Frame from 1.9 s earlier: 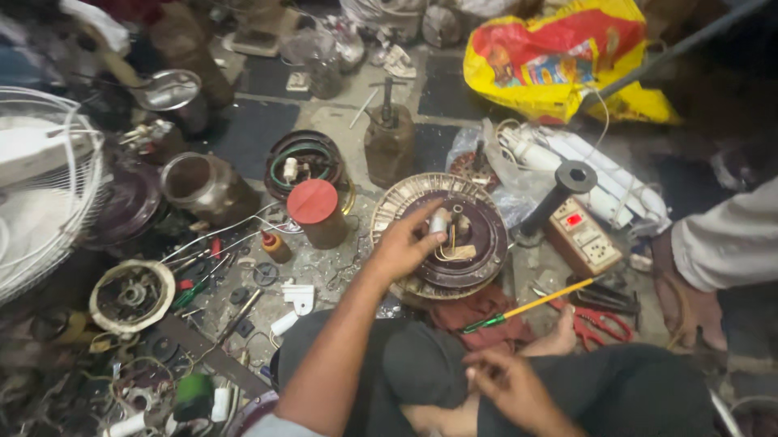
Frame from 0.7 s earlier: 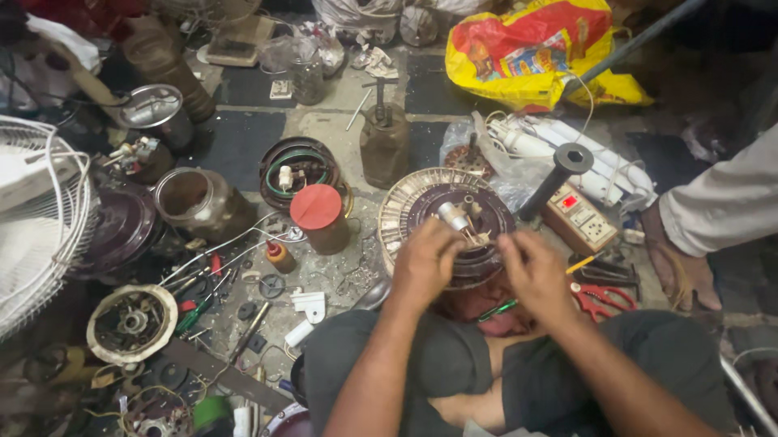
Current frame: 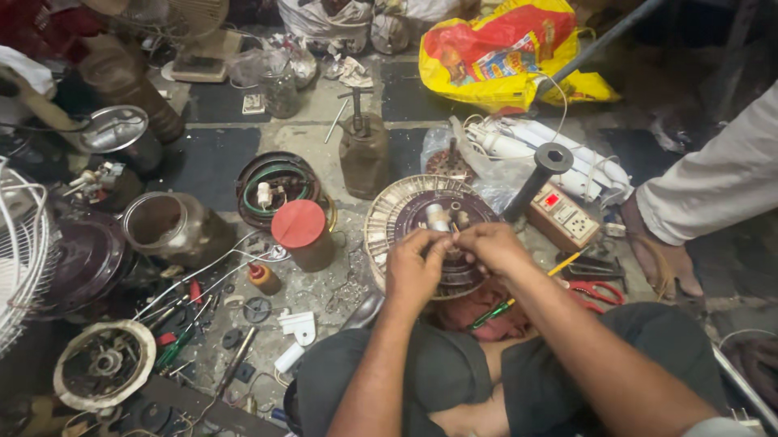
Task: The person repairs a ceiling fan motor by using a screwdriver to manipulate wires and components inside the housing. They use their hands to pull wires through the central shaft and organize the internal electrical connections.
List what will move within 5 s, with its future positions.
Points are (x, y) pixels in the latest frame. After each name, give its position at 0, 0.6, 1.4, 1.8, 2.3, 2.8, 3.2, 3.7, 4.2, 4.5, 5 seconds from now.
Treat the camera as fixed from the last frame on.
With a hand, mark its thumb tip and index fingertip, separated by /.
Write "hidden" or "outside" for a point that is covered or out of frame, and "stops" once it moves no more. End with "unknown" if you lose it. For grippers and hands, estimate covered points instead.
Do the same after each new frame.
left hand: (446, 241)/(444, 238) (454, 241)/(450, 235) (457, 250)/(461, 238) (457, 252)/(464, 237) (456, 253)/(464, 235) (455, 252)/(463, 235) (456, 254)/(467, 236) (456, 254)/(466, 235) (457, 253)/(466, 237) (455, 252)/(465, 235) (431, 233)/(431, 226)
right hand: (459, 239)/(457, 245) (470, 235)/(468, 250) (477, 251)/(472, 241) (482, 244)/(481, 234) (480, 240)/(480, 244) (484, 239)/(478, 241) (478, 237)/(480, 241) (482, 236)/(480, 238) (481, 240)/(479, 244) (475, 249)/(476, 233) (477, 235)/(466, 238)

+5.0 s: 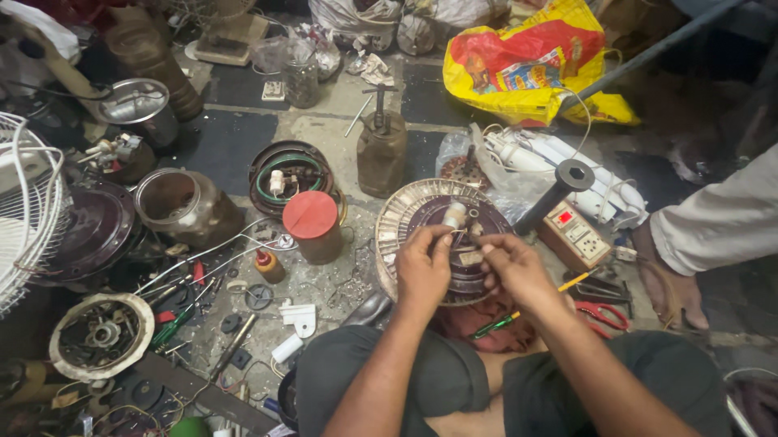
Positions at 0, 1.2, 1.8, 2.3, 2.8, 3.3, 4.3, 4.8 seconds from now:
left hand: (446, 236)/(446, 230) (461, 252)/(459, 232) (464, 255)/(470, 242) (445, 248)/(445, 242) (459, 266)/(465, 258) (466, 256)/(472, 239) (469, 251)/(469, 239) (470, 249)/(472, 240)
right hand: (491, 243)/(479, 245) (491, 250)/(478, 259) (485, 251)/(477, 256) (495, 246)/(495, 250) (494, 250)/(493, 249) (491, 254)/(483, 263) (487, 245)/(488, 236) (486, 254)/(485, 240)

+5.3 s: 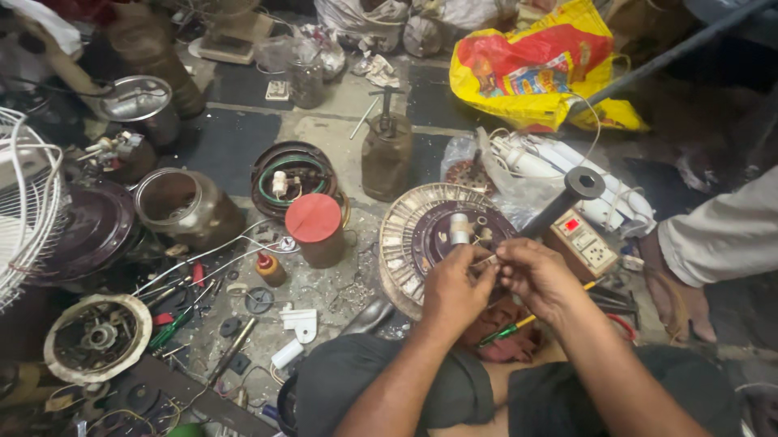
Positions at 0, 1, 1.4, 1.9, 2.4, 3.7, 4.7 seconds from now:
left hand: (495, 266)/(486, 254) (487, 269)/(491, 250) (486, 267)/(489, 252) (485, 268)/(490, 253) (482, 266)/(488, 251) (480, 266)/(485, 252) (475, 264)/(478, 251)
right hand: (506, 251)/(505, 248) (507, 254)/(503, 254) (503, 252)/(497, 264) (499, 246)/(510, 258) (499, 263)/(502, 251) stops

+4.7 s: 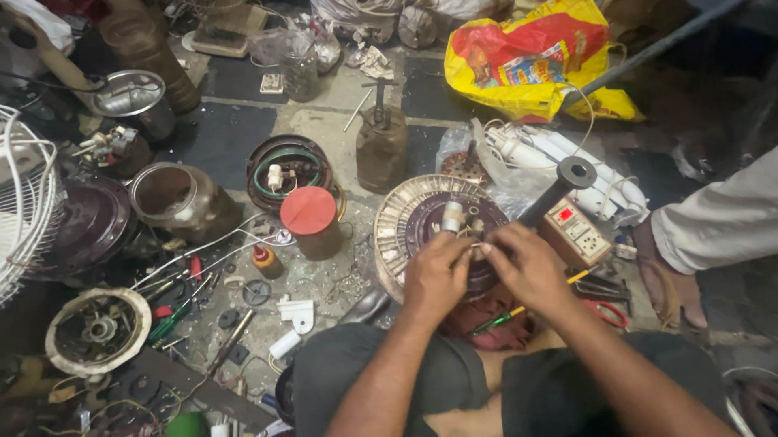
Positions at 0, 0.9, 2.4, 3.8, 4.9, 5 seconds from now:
white cylindrical capacitor with wires: (452, 217) (454, 214) (463, 173) (429, 224) stops
small yellow screwdriver: hidden hidden (612, 269) (469, 261) (495, 280) (495, 279)
left hand: (468, 252)/(471, 240) (468, 268)/(468, 242) (469, 327)/(465, 316) (442, 265)/(451, 248) (439, 256)/(439, 245) (434, 256)/(437, 242)
right hand: (490, 252)/(493, 244) (538, 389)/(537, 400) (595, 272)/(593, 261) (457, 259)/(460, 252) (489, 280)/(486, 263) (488, 280)/(487, 263)

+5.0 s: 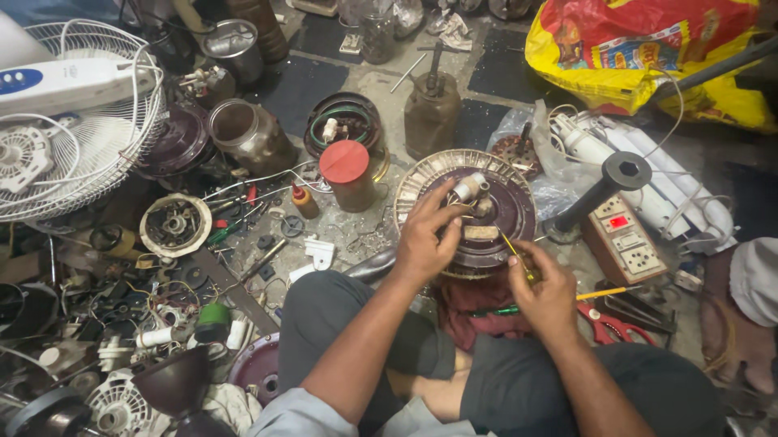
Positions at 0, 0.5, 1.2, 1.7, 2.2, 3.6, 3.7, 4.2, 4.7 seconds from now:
small yellow screwdriver: (520, 260) (521, 261) (516, 260) (516, 261) (513, 261) (518, 260) (525, 265) (515, 247) (506, 231)
right hand: (513, 259)/(516, 243) (514, 258)/(518, 244) (511, 259)/(514, 244) (509, 260)/(512, 244) (508, 261)/(511, 245) (508, 260)/(515, 248) (513, 259)/(519, 247) (477, 236)/(479, 220) (485, 222)/(486, 232)

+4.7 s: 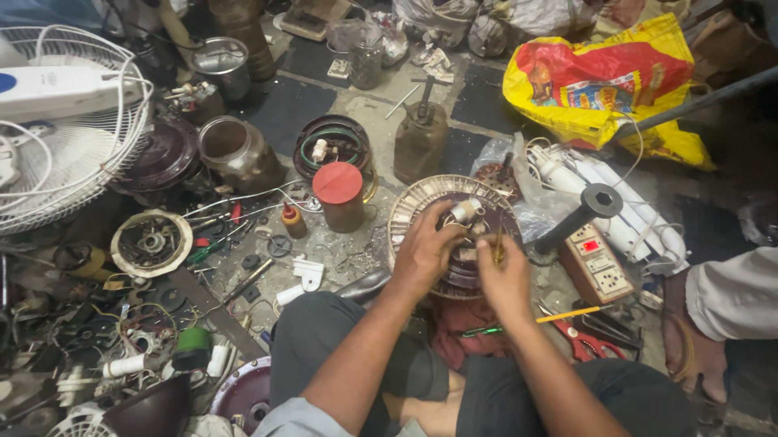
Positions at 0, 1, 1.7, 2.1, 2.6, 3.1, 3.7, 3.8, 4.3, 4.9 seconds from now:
small yellow screwdriver: (498, 249) (508, 243) (506, 245) (504, 245) (503, 243) (595, 279) (500, 279) (500, 276) stops
right hand: (479, 241)/(479, 250) (486, 240)/(486, 234) (483, 240)/(485, 239) (482, 239)/(486, 239) (485, 241)/(488, 238) (580, 283)/(591, 263) (491, 281)/(494, 259) stops

